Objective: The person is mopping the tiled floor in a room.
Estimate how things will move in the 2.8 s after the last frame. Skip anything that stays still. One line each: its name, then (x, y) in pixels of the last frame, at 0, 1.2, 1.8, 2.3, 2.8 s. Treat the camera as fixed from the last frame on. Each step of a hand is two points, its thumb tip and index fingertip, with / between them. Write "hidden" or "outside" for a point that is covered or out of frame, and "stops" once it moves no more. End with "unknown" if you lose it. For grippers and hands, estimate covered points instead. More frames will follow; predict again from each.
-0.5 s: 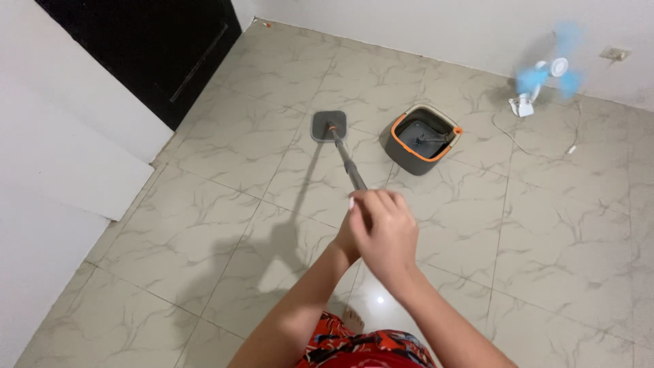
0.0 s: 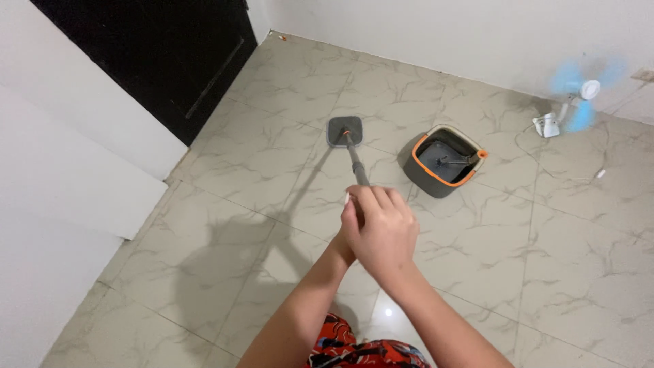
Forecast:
gray flat mop: (355, 156) (329, 81) (339, 71) (338, 65) (333, 59)
left hand: (390, 224)/(395, 221) (368, 156)/(366, 155) (356, 130)/(362, 131) (352, 128)/(353, 128) (362, 104)/(369, 101)
right hand: (351, 202)/(352, 194) (324, 115)/(322, 106) (326, 88)/(326, 82) (322, 85)/(323, 81) (333, 92)/(334, 87)

